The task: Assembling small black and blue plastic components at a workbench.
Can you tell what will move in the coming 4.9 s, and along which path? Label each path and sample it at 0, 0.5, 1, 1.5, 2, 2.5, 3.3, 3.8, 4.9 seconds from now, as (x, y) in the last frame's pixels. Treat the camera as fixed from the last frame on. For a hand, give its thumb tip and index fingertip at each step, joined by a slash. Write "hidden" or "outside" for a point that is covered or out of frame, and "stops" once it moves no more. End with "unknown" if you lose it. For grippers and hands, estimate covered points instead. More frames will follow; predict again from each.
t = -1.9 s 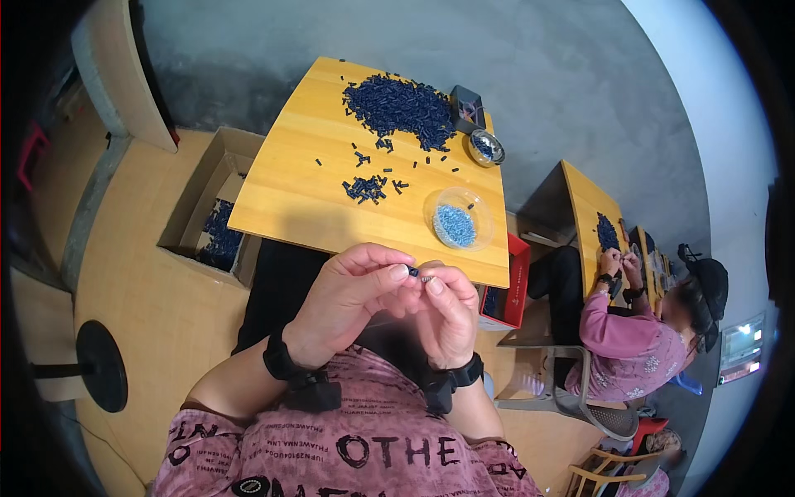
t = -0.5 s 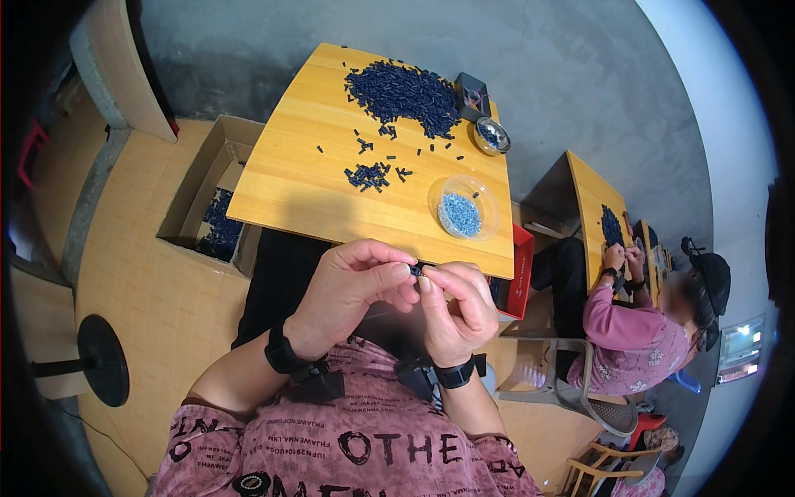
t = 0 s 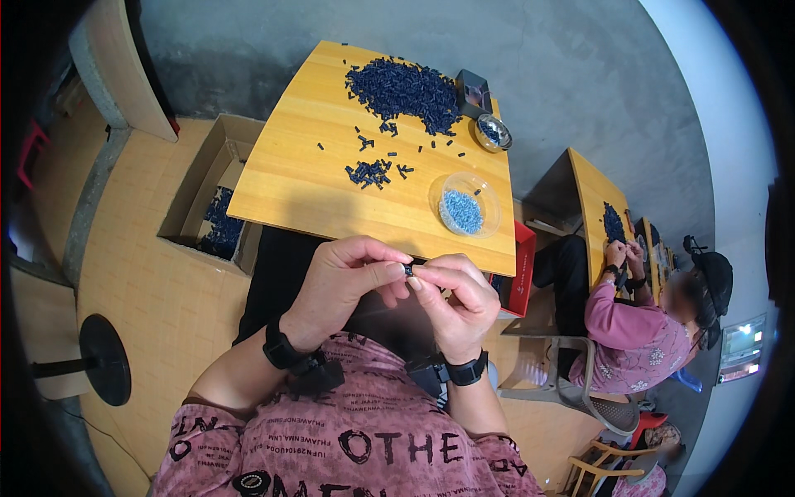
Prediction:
dark blue plastic shell: (407, 270) (403, 264) (392, 260) (354, 240) (346, 229) (374, 234) (403, 256) (403, 261) (400, 278)
dark blue plastic shell: hidden hidden hidden hidden (383, 188) (380, 253) (407, 269) (406, 273) (398, 286)
left hand: (397, 267)/(406, 260) (393, 263)/(405, 247) (384, 262)/(398, 249) (344, 235)/(353, 228) (337, 227)/(346, 220) (362, 233)/(373, 222) (391, 254)/(405, 242) (392, 258)/(403, 248) (393, 273)/(407, 241)
right hand: (417, 280)/(424, 270) (410, 281)/(416, 267) (401, 270)/(402, 261) (387, 218)/(389, 212) (387, 193)/(391, 192) (387, 263)/(392, 253) (412, 279)/(419, 273) (408, 281)/(417, 276) (390, 299)/(407, 258)

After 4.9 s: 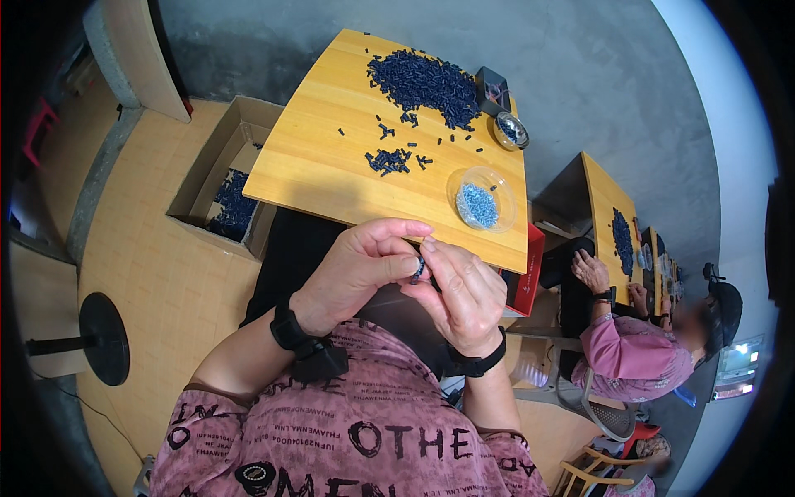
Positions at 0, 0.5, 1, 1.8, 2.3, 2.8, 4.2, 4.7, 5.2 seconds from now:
dark blue plastic shell: (420, 266) (421, 272) (424, 272) (429, 265) (420, 268) (419, 269) (409, 252) (412, 264) (421, 266)
dark blue plastic shell: (417, 273) (418, 278) (422, 277) (428, 269) (418, 273) (418, 272) (410, 258) (411, 269) (420, 269)
left hand: (414, 260)/(427, 230) (416, 265)/(430, 236) (419, 268)/(434, 240) (429, 298)/(444, 244) (413, 268)/(427, 238) (412, 262)/(425, 239) (400, 249)/(411, 237) (405, 257)/(416, 226) (416, 292)/(428, 239)
right hand: (408, 287)/(429, 246) (415, 292)/(430, 252) (418, 287)/(431, 254) (423, 282)/(437, 251) (411, 286)/(425, 249) (412, 281)/(420, 249) (415, 266)/(425, 263) (402, 275)/(414, 241) (415, 280)/(424, 246)

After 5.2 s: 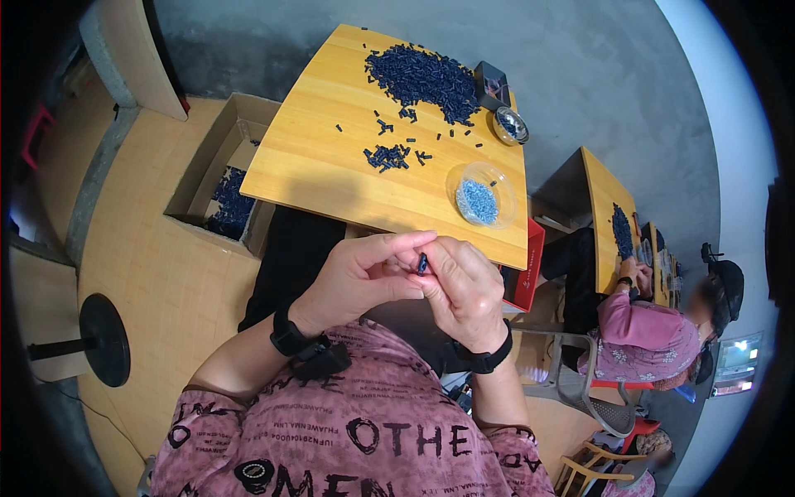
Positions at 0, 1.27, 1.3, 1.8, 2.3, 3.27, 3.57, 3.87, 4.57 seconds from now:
left hand: (417, 290)/(429, 236) (415, 283)/(425, 237) (416, 282)/(426, 236) (417, 272)/(426, 230) (334, 210)/(337, 198) (303, 187)/(305, 174) (347, 191)/(348, 181) (342, 188)/(343, 175) (371, 213)/(375, 213)
right hand: (417, 278)/(425, 244) (417, 273)/(423, 241) (416, 272)/(423, 240) (414, 266)/(424, 234) (393, 235)/(397, 218) (377, 175)/(379, 172) (369, 176)/(375, 176) (365, 172)/(369, 168) (382, 221)/(382, 203)

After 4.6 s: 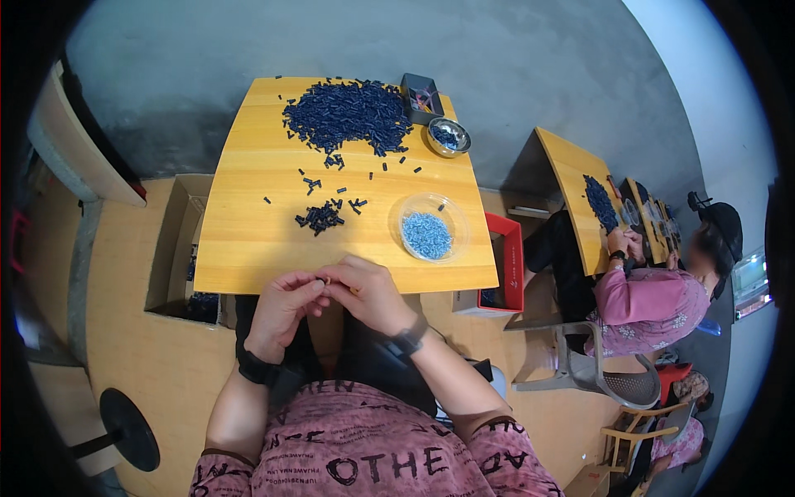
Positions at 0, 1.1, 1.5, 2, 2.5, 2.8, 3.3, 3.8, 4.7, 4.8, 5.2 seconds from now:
dark blue plastic shell: (325, 281) (340, 292) (346, 296) (359, 300) (357, 310) (356, 309) (353, 308) (354, 313) (347, 309) (338, 301) (295, 276)
small light blue insert: hidden hidden hidden (430, 269) (381, 303) (364, 307) hidden hidden hidden hidden hidden
left hand: (317, 282)/(322, 279) (346, 305)/(346, 294) (337, 297)/(340, 287) (347, 304)/(354, 292) (343, 313)/(354, 302) (339, 312)/(349, 302) (339, 311)/(348, 301) (340, 311)/(351, 305) (337, 307)/(346, 305) (328, 301)/(336, 295) (284, 278)/(295, 267)
right hand: (328, 289)/(322, 272) (444, 227)/(444, 226) (446, 221)/(447, 217) (434, 271)/(430, 262) (390, 305)/(378, 295) (372, 311)/(368, 297) (363, 311)/(365, 300) (363, 319)/(361, 305) (352, 308)/(356, 299) (342, 300)/(346, 293) (332, 239)/(327, 231)

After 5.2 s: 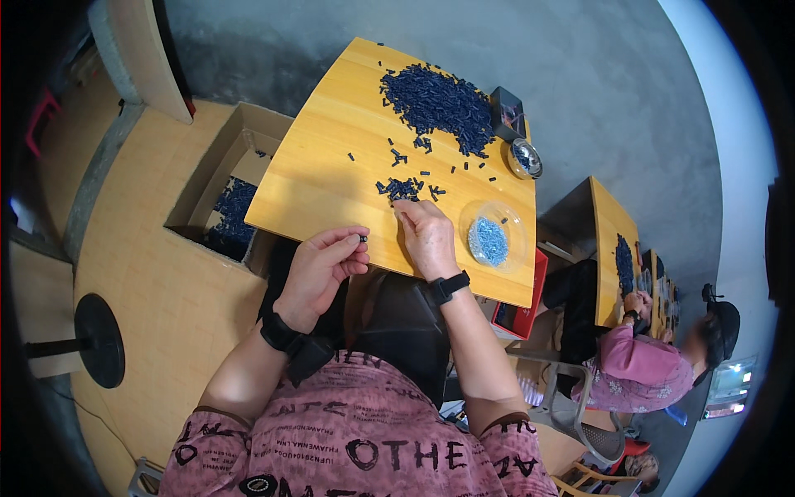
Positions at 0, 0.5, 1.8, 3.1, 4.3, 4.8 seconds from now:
dark blue plastic shell: (363, 239) (372, 247) (423, 289) (423, 309) (429, 309) (431, 312)
dark blue plastic shell: hidden hidden (428, 299) (420, 316) (427, 312) (433, 314)
left hand: (352, 237)/(364, 230) (361, 244)/(371, 234) (414, 283)/(425, 275) (419, 302)/(429, 274) (429, 337)/(442, 288) (428, 328)/(436, 290)
right hand: (402, 214)/(400, 206) (404, 210)/(402, 206) (429, 309)/(437, 305) (407, 331)/(431, 296) (421, 320)/(433, 297) (423, 316)/(431, 300)

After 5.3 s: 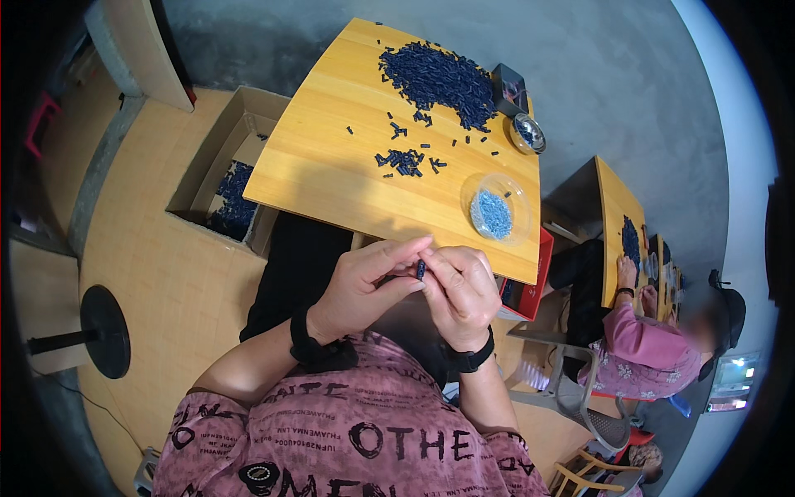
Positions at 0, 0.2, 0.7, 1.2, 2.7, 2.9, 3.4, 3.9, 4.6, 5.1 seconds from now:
dark blue plastic shell: (420, 268) (402, 259) (219, 184) hidden hidden hidden hidden hidden hidden hidden
dark blue plastic shell: (420, 272) (404, 260) (219, 185) hidden hidden hidden hidden hidden hidden hidden
dark blue plastic shell: (388, 175) (388, 175) (388, 175) (387, 178) (401, 218) (398, 220) (400, 222) (402, 220) (446, 243) (447, 249)
dark blue plastic shell: hidden hidden hidden hidden (426, 224) (430, 214) (440, 190) hidden hidden hidden
small light blue insert: hidden hidden hidden hidden hidden hidden hidden hidden (489, 244) (457, 257)
left hand: (415, 286)/(428, 240) (400, 263)/(410, 235) (227, 180)/(219, 168) (276, 173)/(278, 161) (395, 228)/(402, 215) (387, 224)/(395, 217) (391, 224)/(396, 214) (389, 221)/(395, 215) (427, 242)/(432, 234) (429, 247)/(438, 239)
right hand: (423, 273)/(428, 254) (423, 266)/(430, 245) (409, 212)/(409, 208) (395, 185)/(394, 181) (432, 229)/(435, 222) (433, 224)/(436, 215) (503, 216)/(502, 210) (502, 217)/(504, 213) (491, 249)/(488, 239) (459, 266)/(465, 251)

